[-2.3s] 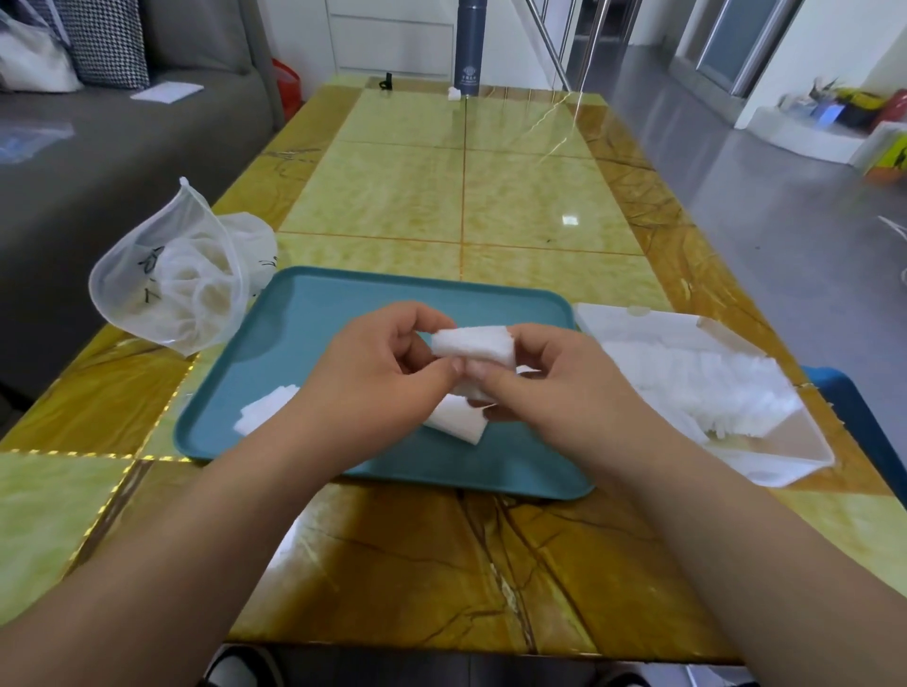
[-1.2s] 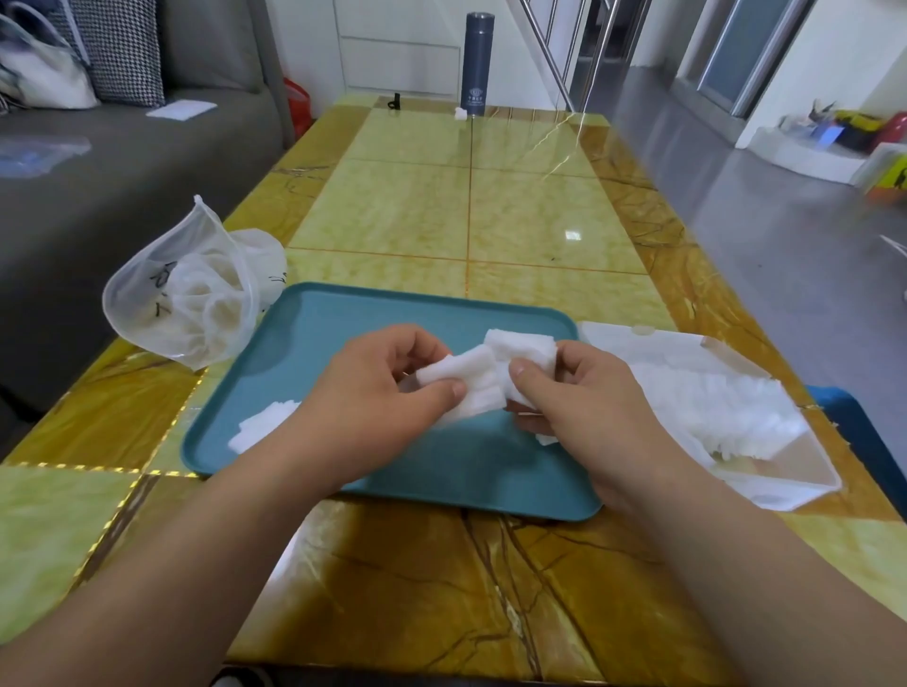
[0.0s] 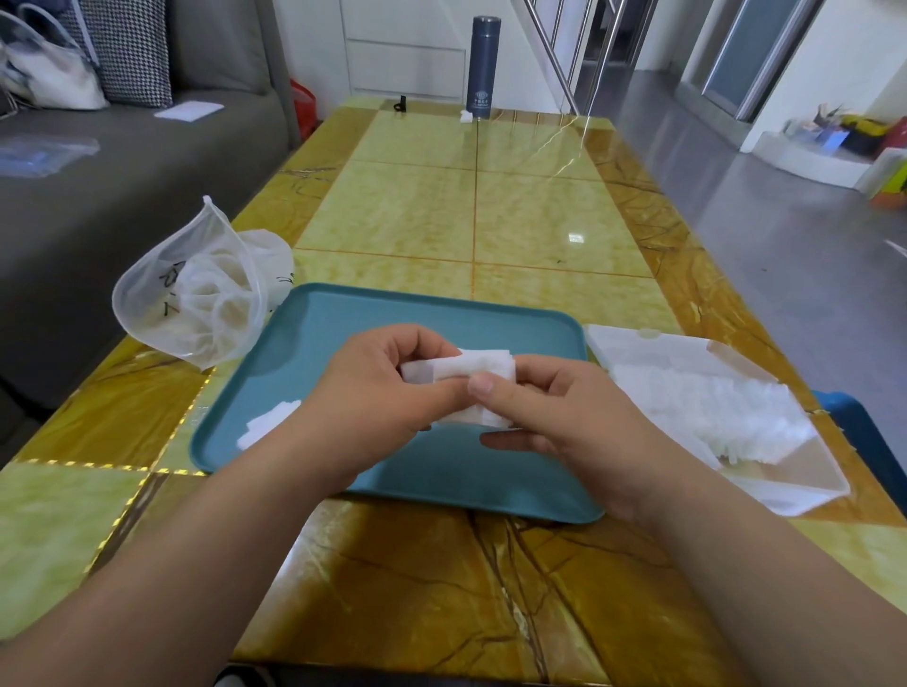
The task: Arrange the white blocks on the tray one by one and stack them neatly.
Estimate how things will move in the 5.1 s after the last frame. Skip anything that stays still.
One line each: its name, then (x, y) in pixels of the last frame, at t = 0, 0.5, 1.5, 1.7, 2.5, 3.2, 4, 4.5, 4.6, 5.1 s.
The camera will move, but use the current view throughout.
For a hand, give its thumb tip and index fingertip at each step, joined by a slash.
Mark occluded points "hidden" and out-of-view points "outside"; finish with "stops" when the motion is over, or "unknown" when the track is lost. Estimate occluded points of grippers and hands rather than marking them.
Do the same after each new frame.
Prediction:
stack of white cotton pads: (489, 363) (510, 367) (464, 395) (453, 405) (437, 405) (473, 388) (471, 358) (461, 376) (461, 372) (468, 407)
white cotton pad: (451, 377) (430, 343) hidden hidden hidden hidden hidden hidden hidden hidden
white cotton pad: (381, 361) (381, 361) (381, 361) (381, 361) (381, 361) (379, 367) (438, 397) (439, 405) (440, 398) hidden
left hand: (474, 383)/(457, 374) (412, 334)/(421, 316) (463, 422)/(459, 387) (453, 436)/(437, 421) (445, 415)/(436, 421) (387, 382)/(379, 363) (428, 398)/(446, 383) (430, 400)/(427, 380) (431, 395)/(428, 377) (455, 437)/(443, 409)
right hand: (479, 387)/(468, 383) (519, 365)/(511, 364) (476, 429)/(467, 396) (473, 425)/(463, 384) (471, 441)/(437, 364) (479, 405)/(485, 381) (468, 394)/(467, 361) (463, 421)/(455, 369) (441, 451)/(450, 371) (492, 433)/(464, 363)

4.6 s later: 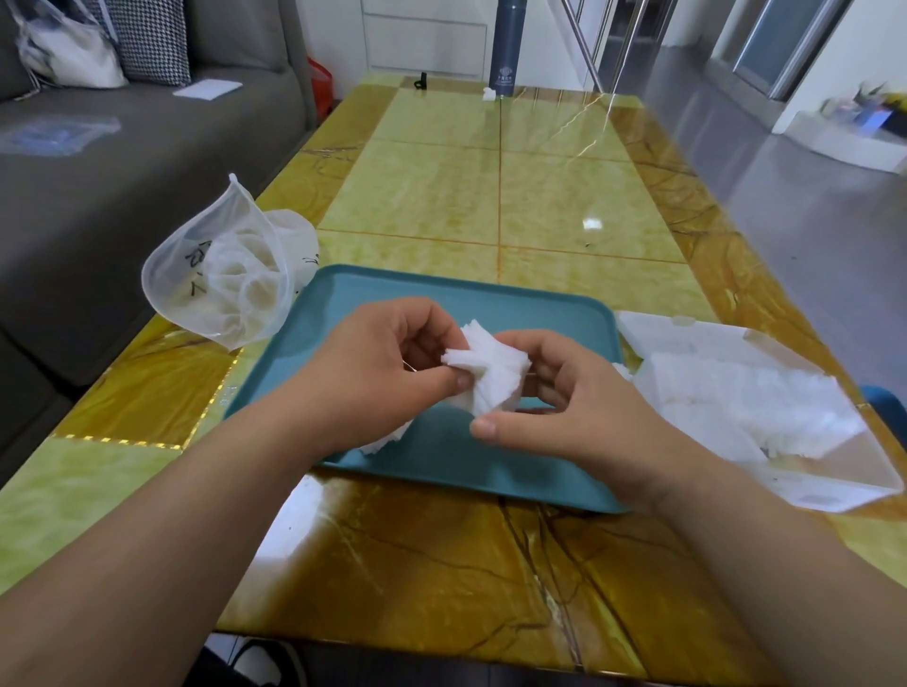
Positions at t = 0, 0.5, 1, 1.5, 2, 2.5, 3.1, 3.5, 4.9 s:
stack of white cotton pads: (496, 357) (499, 393) (498, 394) (499, 387) (514, 364) (492, 373) (492, 403) (505, 390) (729, 444)
white cotton pad: (439, 363) (439, 363) (445, 365) (433, 379) (473, 396) (477, 405) hidden hidden hidden
left hand: (464, 380)/(462, 361) (487, 422)/(474, 394) (437, 377)/(454, 347) (426, 381)/(421, 368) (467, 405)/(466, 388) (470, 401)/(462, 391) (478, 428)/(485, 366) (501, 417)/(491, 400) (743, 445)/(723, 418)
right hand: (476, 437)/(485, 355) (524, 420)/(496, 347) (510, 417)/(501, 374) (508, 402)/(512, 369) (508, 390)/(521, 357) (485, 402)/(485, 367) (519, 431)/(489, 384) (519, 426)/(518, 329) (774, 425)/(829, 378)

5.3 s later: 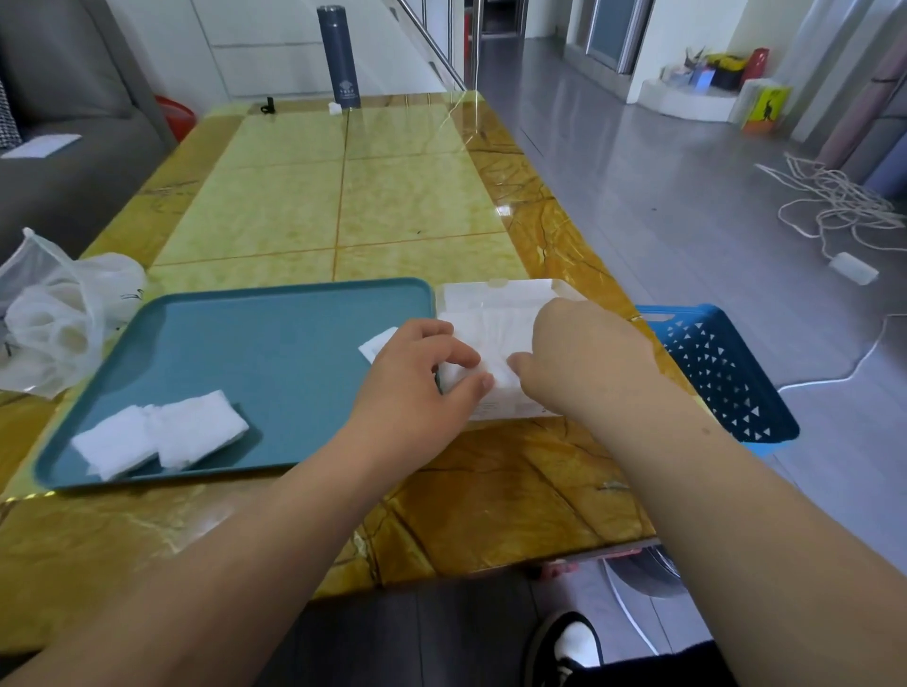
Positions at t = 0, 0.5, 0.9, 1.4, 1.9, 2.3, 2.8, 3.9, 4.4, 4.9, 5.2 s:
stack of white cotton pads: (198, 428) (198, 428) (198, 428) (198, 428) (252, 399) (274, 391) (275, 357) (271, 355) (296, 361) (300, 362) (292, 346)
white cotton pad: (116, 441) (116, 441) (116, 441) hidden hidden hidden hidden hidden (255, 396) (240, 398) (253, 378)
left hand: (489, 371)/(482, 362) (388, 371)/(406, 340) (333, 428)/(345, 408) (232, 410)/(222, 355) (256, 416)/(239, 357) (280, 390)/(283, 325) (261, 370)/(259, 348) (263, 377)/(275, 348) (247, 393)/(236, 358) (229, 397)/(213, 385) (220, 387)/(225, 368)
right hand: (515, 347)/(548, 350) (448, 306)/(448, 321) (344, 376)/(373, 322) (294, 376)/(303, 319) (272, 407)/(280, 360) (277, 392)/(280, 362) (294, 363)/(286, 336) (271, 381)/(277, 341) (295, 363)/(311, 351) (297, 364)/(313, 351) (282, 367)/(286, 347)

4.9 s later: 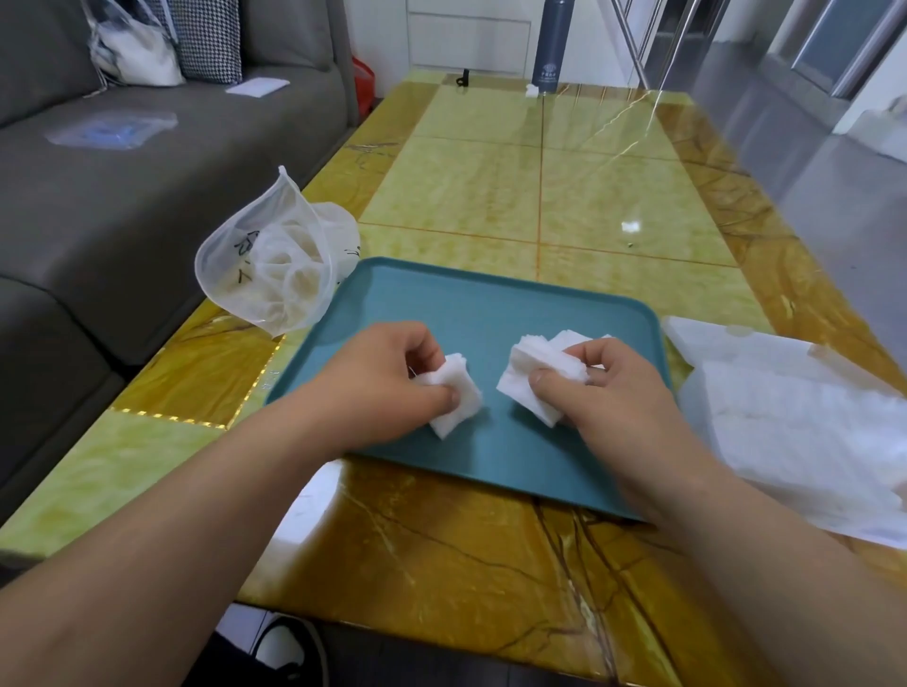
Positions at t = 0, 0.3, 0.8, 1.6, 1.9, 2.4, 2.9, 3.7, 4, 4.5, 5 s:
stack of white cotton pads: (540, 375) (541, 358) (521, 362) (506, 389) (497, 387) (500, 393) (512, 393) (534, 360) (516, 373) (504, 386) (509, 393)
white cotton pad: (452, 391) (495, 381) (500, 389) hidden hidden hidden hidden hidden hidden hidden hidden
white cotton pad: hidden hidden hidden (420, 353) (424, 360) (431, 370) (438, 380) (499, 401) (493, 414) hidden hidden
left hand: (455, 391)/(442, 374) (476, 388)/(483, 368) (499, 391)/(484, 370) (509, 420)/(490, 401) (504, 412)/(479, 392) (491, 415)/(494, 390) (449, 382)/(433, 333) (490, 407)/(500, 387) (499, 413)/(491, 396) (502, 412)/(472, 366) (504, 418)/(494, 387)
right hand: (536, 377)/(552, 365) (524, 377)/(529, 355) (518, 395)/(499, 357) (529, 419)/(523, 337) (515, 425)/(518, 337) (511, 419)/(504, 339) (508, 416)/(520, 354) (522, 389)/(532, 364) (517, 405)/(508, 367) (490, 438)/(506, 369) (520, 421)/(514, 338)

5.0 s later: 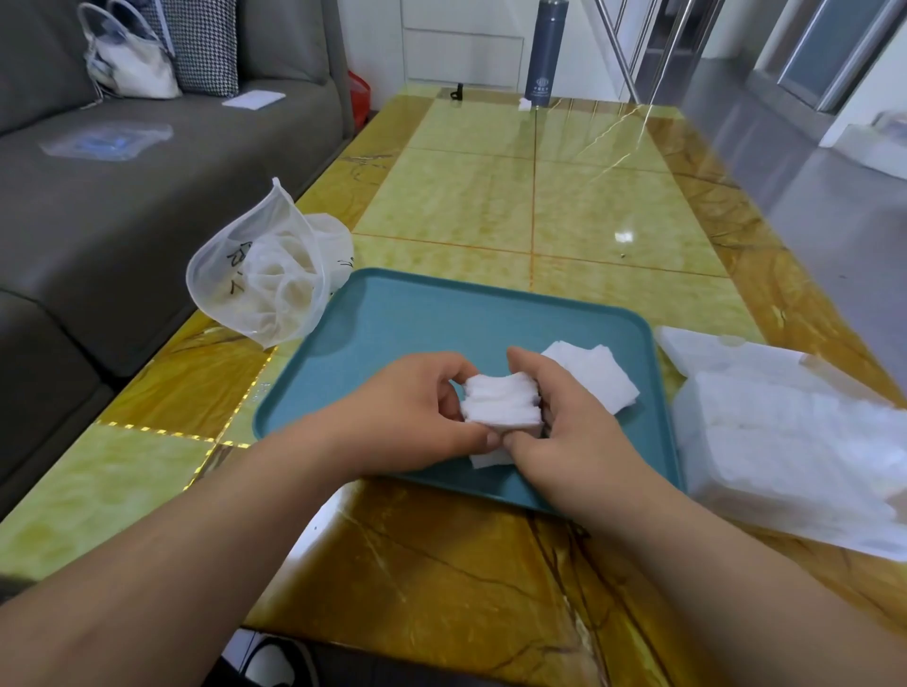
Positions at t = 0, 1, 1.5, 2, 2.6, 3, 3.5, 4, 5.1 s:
stack of white cotton pads: (502, 405) (507, 396) (689, 414) outside outside hidden hidden hidden hidden
stack of white cotton pads: (597, 374) (597, 374) (597, 374) (597, 374) (597, 374) (597, 374) (597, 374) (597, 374) (530, 413)
left hand: (497, 430)/(487, 399) (505, 434)/(499, 392) (668, 426)/(656, 395) (832, 419)/(860, 417) outside/(887, 518) (870, 531)/(876, 518) (854, 517)/(890, 501) (613, 405)/(616, 366) (475, 394)/(471, 389)
right hand: (514, 432)/(507, 349) (499, 418)/(511, 357) (696, 431)/(682, 395) outside outside outside (875, 498)/(906, 516) (717, 378)/(679, 379) (517, 421)/(546, 405)

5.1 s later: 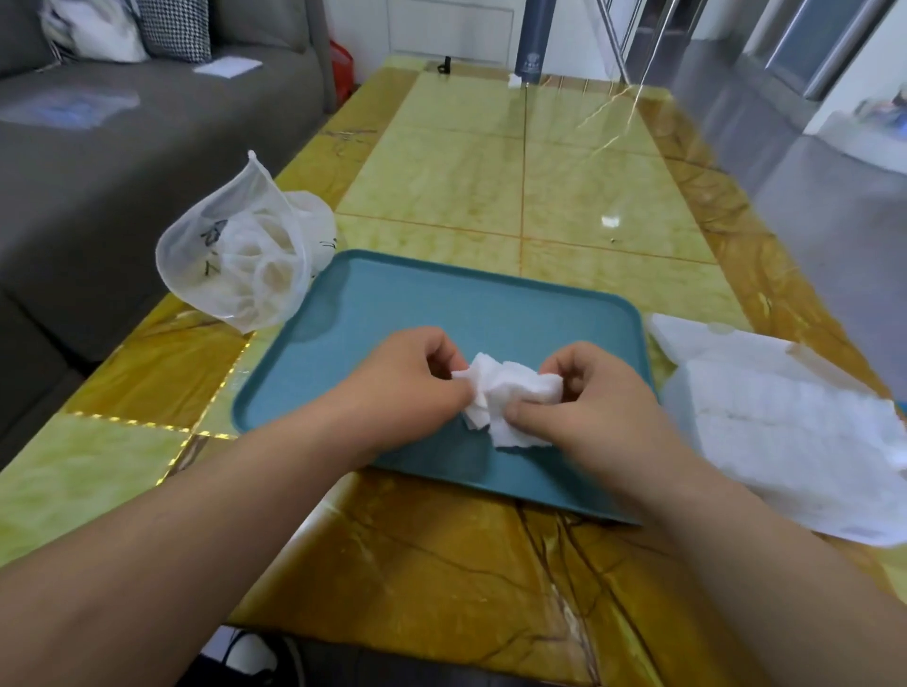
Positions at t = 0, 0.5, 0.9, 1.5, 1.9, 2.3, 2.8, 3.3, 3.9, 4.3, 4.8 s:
stack of white cotton pads: (519, 401) (526, 367) (526, 427) (528, 417) (522, 417) (518, 415) (530, 413) (574, 382) (580, 370) (566, 363) (566, 371)
white cotton pad: hidden hidden hidden (529, 392) (529, 392) (529, 392) (492, 394) (510, 395) (507, 377) (542, 395) (530, 389)
left hand: (464, 381)/(459, 377) (531, 400)/(519, 363) (538, 418)/(518, 425) (533, 437)/(517, 426) (530, 440)/(507, 420) (518, 426)/(501, 417) (440, 383)/(460, 362) (496, 384)/(466, 365) (480, 357)/(486, 330) (493, 388)/(499, 377) (486, 364)/(487, 357)
right hand: (506, 409)/(536, 393) (539, 409)/(525, 372) (527, 389)/(533, 344) (559, 386)/(534, 362) (552, 393)/(530, 366) (535, 441)/(524, 368) (546, 426)/(530, 399) (570, 401)/(570, 381) (573, 386)/(578, 363) (547, 381)/(547, 362) (561, 366)/(551, 360)

